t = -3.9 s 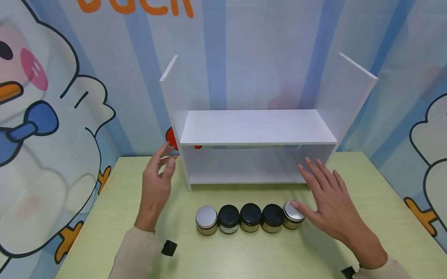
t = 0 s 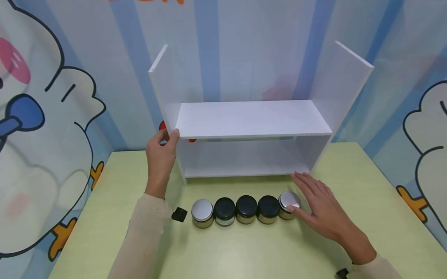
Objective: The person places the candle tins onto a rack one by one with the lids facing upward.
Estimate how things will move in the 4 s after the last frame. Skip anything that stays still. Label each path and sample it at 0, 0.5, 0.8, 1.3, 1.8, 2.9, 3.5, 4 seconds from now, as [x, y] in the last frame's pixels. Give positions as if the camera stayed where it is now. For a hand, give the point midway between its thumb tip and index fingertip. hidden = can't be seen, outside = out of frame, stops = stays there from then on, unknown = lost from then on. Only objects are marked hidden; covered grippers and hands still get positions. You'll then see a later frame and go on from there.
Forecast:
right hand: [284, 188] [284, 193] [283, 195] stops

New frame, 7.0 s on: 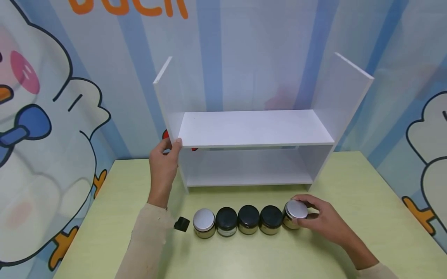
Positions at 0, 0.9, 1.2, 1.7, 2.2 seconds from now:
amber candle jar with silver lid: [295, 214] [298, 209] [298, 207] [298, 203] [299, 198]
right hand: [287, 204] [290, 200] [290, 198] [290, 194] [292, 188]

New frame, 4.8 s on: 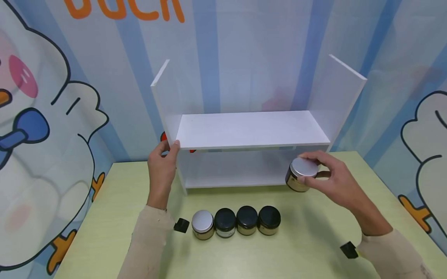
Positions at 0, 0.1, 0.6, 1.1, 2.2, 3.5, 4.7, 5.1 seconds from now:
amber candle jar with silver lid: [302, 174] [302, 173] [303, 165] [305, 158] [312, 143] [308, 137] [304, 129] [303, 126]
right hand: [293, 166] [294, 164] [295, 158] [296, 151] [304, 136] [300, 130] [295, 122] [295, 119]

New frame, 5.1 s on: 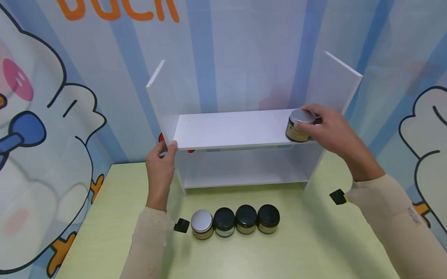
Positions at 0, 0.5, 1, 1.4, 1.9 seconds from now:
amber candle jar with silver lid: [300, 125] [300, 122] [299, 118] stops
right hand: [292, 118] [292, 113] [292, 110] stops

